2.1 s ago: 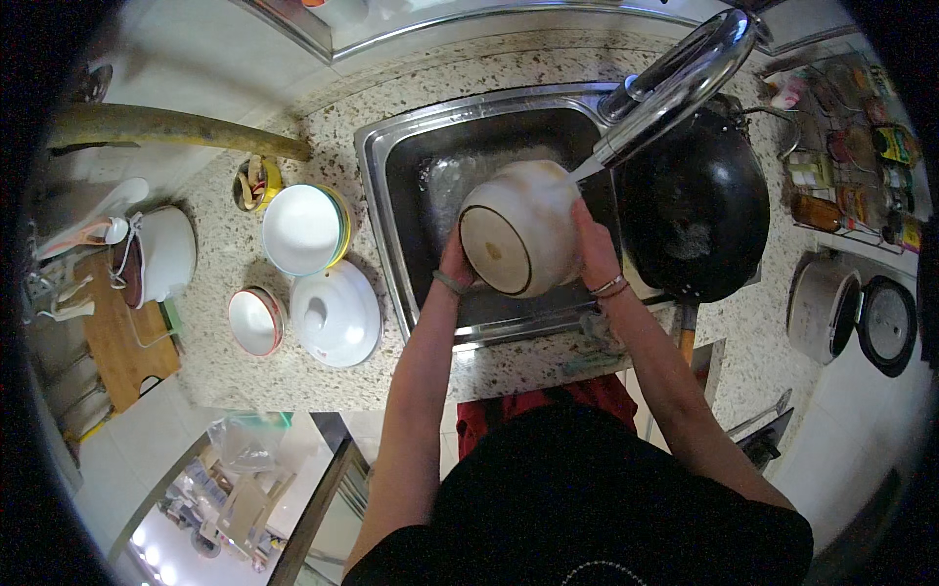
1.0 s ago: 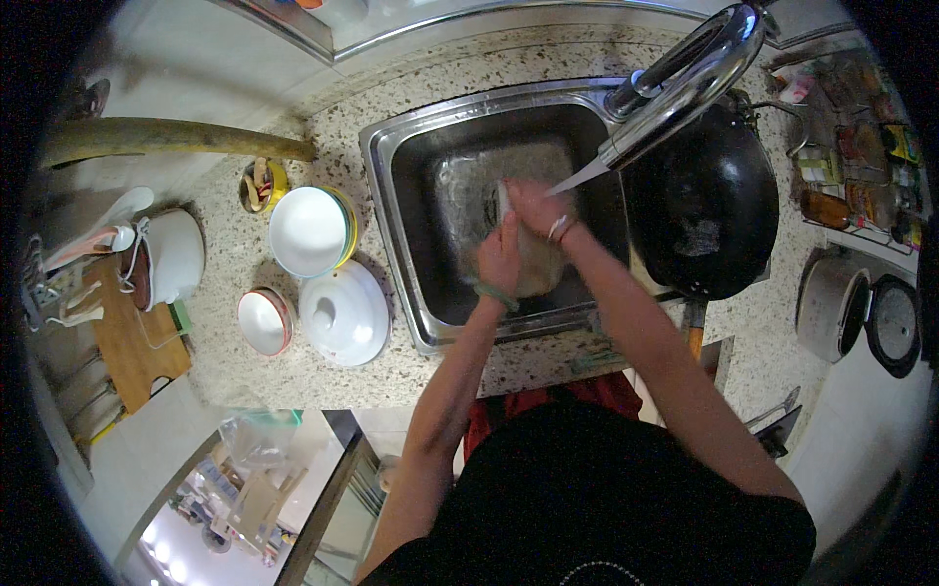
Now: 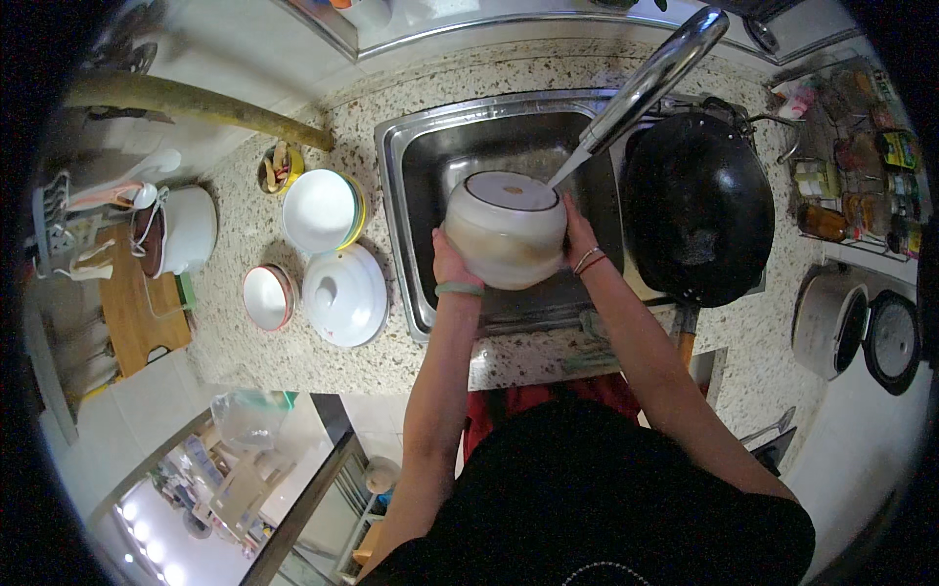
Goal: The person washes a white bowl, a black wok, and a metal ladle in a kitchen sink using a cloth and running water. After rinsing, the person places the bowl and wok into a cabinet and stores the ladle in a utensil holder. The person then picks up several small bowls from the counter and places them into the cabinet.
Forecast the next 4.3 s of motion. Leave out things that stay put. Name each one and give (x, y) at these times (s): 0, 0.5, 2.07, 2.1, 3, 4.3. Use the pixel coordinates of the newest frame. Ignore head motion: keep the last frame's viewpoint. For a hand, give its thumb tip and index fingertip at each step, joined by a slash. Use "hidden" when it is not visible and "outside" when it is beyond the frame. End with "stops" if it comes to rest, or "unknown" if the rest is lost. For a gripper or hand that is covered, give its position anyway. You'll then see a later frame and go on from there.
white ceramic casserole bowl: (506, 229) (509, 202) (522, 200) (518, 199) (544, 205) (575, 232)
left hand: (436, 226)/(463, 209) (464, 230)/(476, 219) (497, 243)/(487, 227) (492, 245)/(490, 232) (487, 212)/(477, 215) (506, 204)/(509, 208)
right hand: (567, 197)/(548, 201) (557, 175)/(543, 168) (510, 267)/(513, 256) (509, 268)/(513, 256) (577, 246)/(604, 204) (623, 257)/(632, 228)

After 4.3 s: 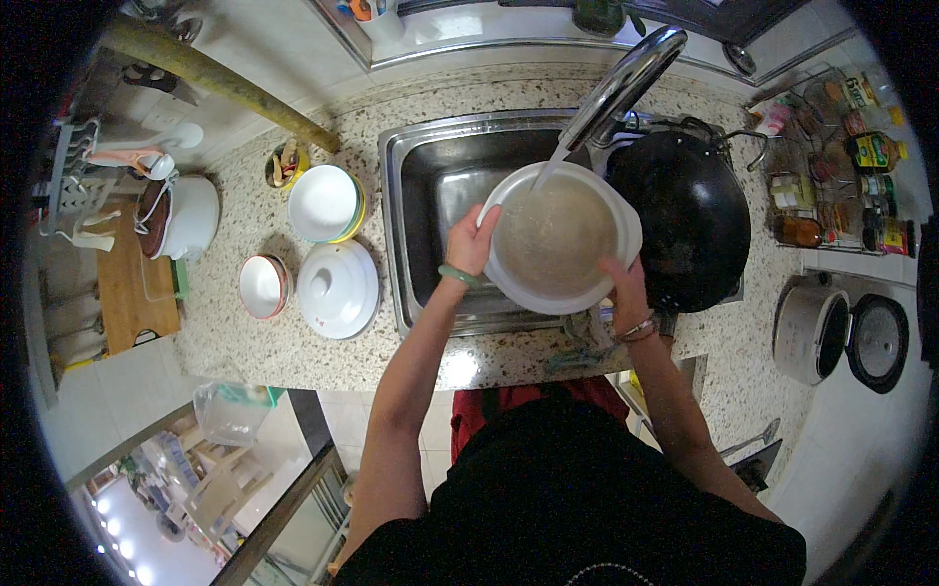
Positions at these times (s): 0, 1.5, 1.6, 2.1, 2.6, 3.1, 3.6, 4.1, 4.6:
white ceramic casserole bowl: (559, 237) (507, 243) (496, 236) (502, 223) (490, 236) (487, 246) (480, 235) (497, 244) (502, 248)
left hand: (496, 209)/(498, 215) (468, 258)/(454, 215) (464, 267)/(444, 195) (454, 262)/(448, 220) (449, 274)/(434, 226) (445, 282)/(432, 236) (443, 265)/(425, 220) (455, 276)/(436, 226) (459, 272)/(447, 230)
right hand: (603, 260)/(612, 235) (551, 237)/(542, 233) (531, 228)/(524, 221) (552, 187)/(565, 186) (519, 176)/(529, 183) (501, 182)/(519, 195) (533, 258)/(534, 251) (500, 183)/(517, 189) (500, 183)/(505, 173)

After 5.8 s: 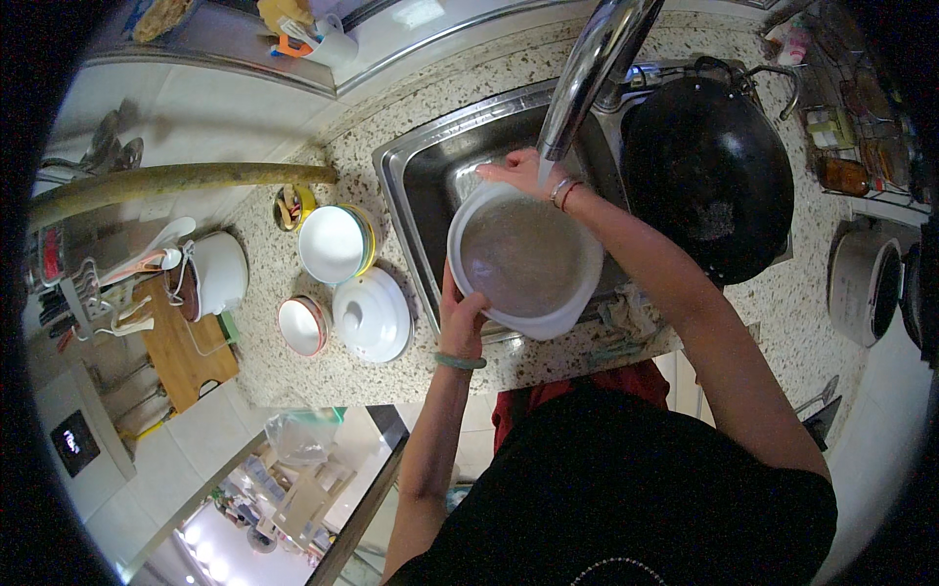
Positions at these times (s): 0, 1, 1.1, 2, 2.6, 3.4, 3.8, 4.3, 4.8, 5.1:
white ceramic casserole bowl: (525, 258) (501, 225) (493, 224) (480, 186) (443, 214) (440, 252) (445, 250) (452, 278) (428, 332) (399, 375)
left hand: (485, 299)/(468, 254) (472, 270)/(435, 232) (472, 270)/(428, 232) (494, 267)/(419, 218) (486, 297)/(409, 260) (482, 327)/(405, 295) (482, 334)/(409, 302) (436, 346)/(420, 308) (435, 396)/(418, 364) (415, 424)/(408, 403)
right hand: (483, 169)/(510, 182) (510, 316)/(510, 277) (527, 281)/(551, 236) (524, 193)/(522, 166) (473, 228)/(470, 208) (465, 269)/(459, 251) (465, 261)/(458, 246) (517, 268)/(514, 220) (476, 244)/(466, 255) (394, 293)/(396, 295)

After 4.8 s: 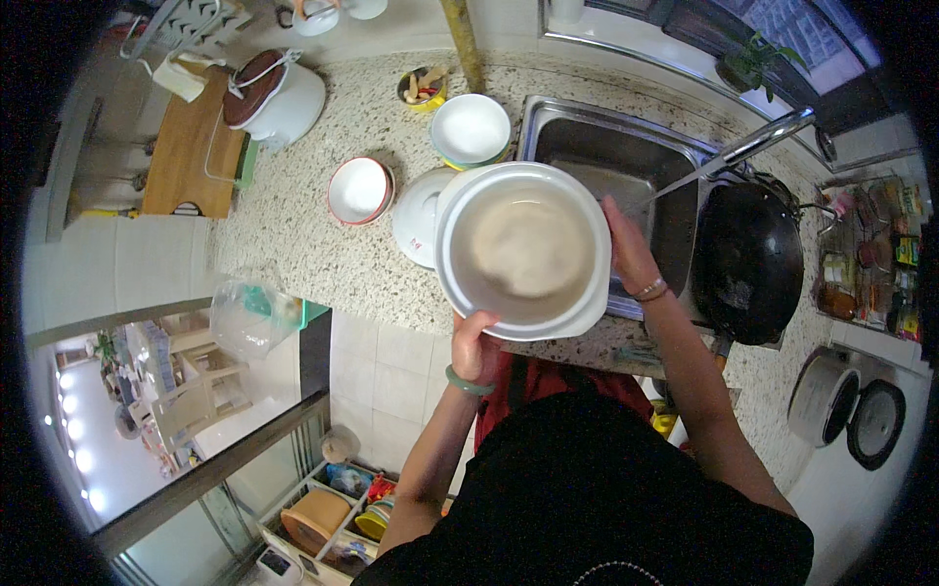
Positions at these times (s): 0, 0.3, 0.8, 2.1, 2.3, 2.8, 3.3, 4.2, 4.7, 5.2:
white ceramic casserole bowl: (522, 251) (463, 281) (388, 305) (365, 285) (359, 286) (358, 286) (358, 286) (358, 286) (364, 285) (375, 284)
white ceramic lid with knob: (418, 220) (418, 220) (418, 220) (418, 220) (418, 220) (448, 220) (457, 237) (356, 286) (351, 288) (381, 282)
left hand: (493, 317)/(481, 282) (443, 344)/(439, 322) (372, 353)/(384, 337) (352, 329)/(367, 317) (354, 340)/(371, 322) (411, 295)/(435, 282) (423, 297)/(426, 280) (345, 321)/(326, 309) (318, 288)/(320, 280) (312, 263)/(326, 268)
right hand: (606, 200)/(581, 208) (514, 200)/(501, 207) (408, 244)/(407, 245) (405, 234)/(402, 226) (429, 213)/(425, 201) (448, 214)/(443, 198) (462, 237)/(459, 214) (346, 296)/(344, 279) (351, 288)/(354, 264) (424, 272)/(436, 273)

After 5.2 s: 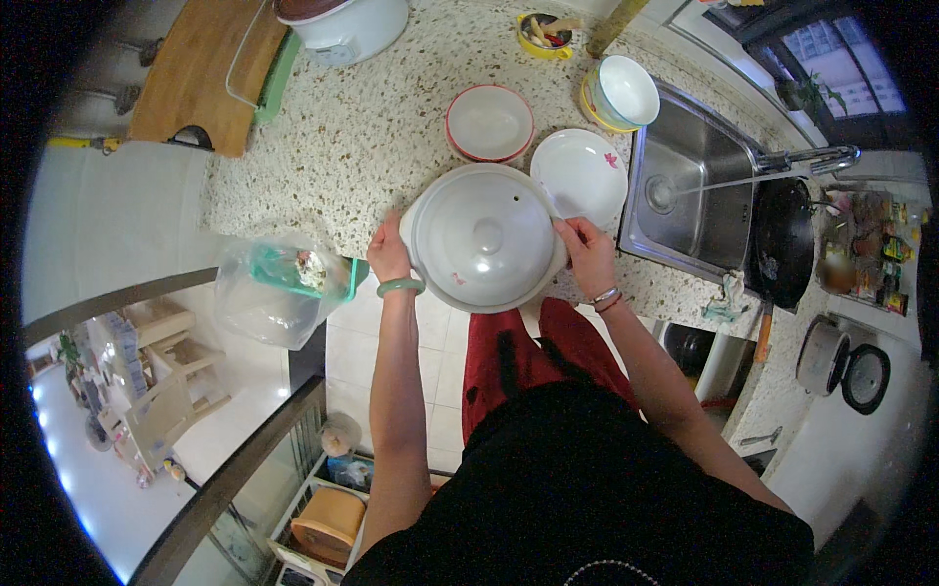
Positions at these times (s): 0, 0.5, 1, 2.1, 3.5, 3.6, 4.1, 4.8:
white ceramic casserole bowl: (483, 239) (483, 243) (616, 296) (710, 389) (718, 369) stops
white ceramic lid with knob: (486, 237) (486, 242) (633, 307) (714, 390) (721, 372) (722, 373) (718, 374) hidden
left hand: (387, 212)/(403, 219) (399, 232)/(417, 223) (542, 274)/(548, 251) (724, 349)/(720, 355) (745, 347)/(739, 343) (747, 346)/(741, 342) (747, 339)/(743, 336) (718, 365)/(722, 366)
right hand: (559, 226)/(560, 228) (549, 243)/(540, 247) (670, 313)/(650, 306) (701, 420)/(689, 412) (717, 398)/(710, 390) (717, 399)/(711, 391) (715, 403)/(713, 394) (727, 405)/(723, 385)

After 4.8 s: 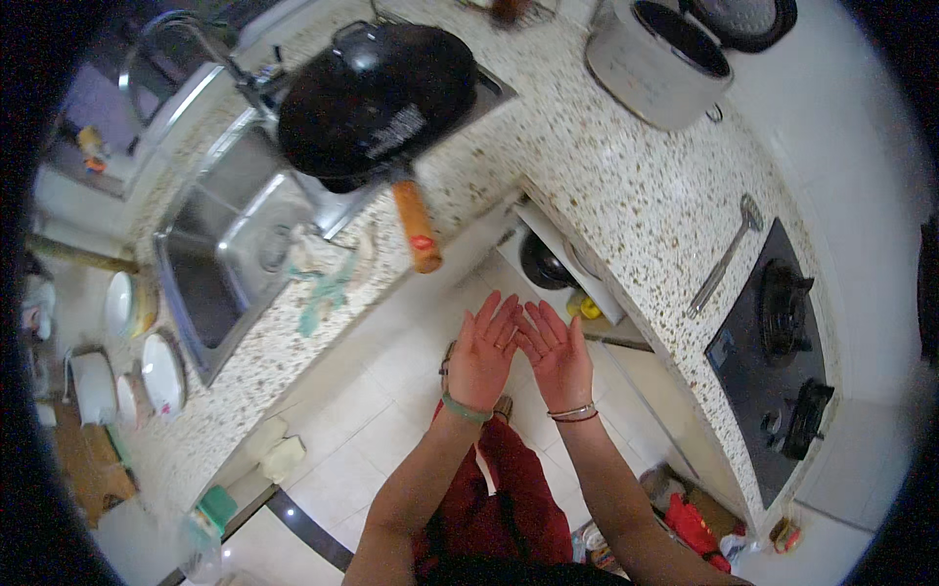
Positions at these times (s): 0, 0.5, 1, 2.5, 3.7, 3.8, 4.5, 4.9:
black wok with wooden handle: (377, 101) (377, 101) (375, 99) (175, 248) (182, 238) (184, 241) (173, 242) (171, 242)
left hand: (465, 313)/(499, 293) (392, 264)/(422, 253) (433, 205)/(464, 211) (214, 417)/(212, 424) (197, 344)/(207, 360) (197, 348)/(210, 363) (200, 352)/(204, 363) (201, 356)/(205, 367)
right hand: (582, 317)/(543, 303) (471, 228)/(454, 229) (451, 190)/(462, 212) (313, 334)/(308, 325) (298, 270)/(287, 252) (295, 269)/(289, 250) (281, 293)/(285, 277) (281, 271)/(282, 249)

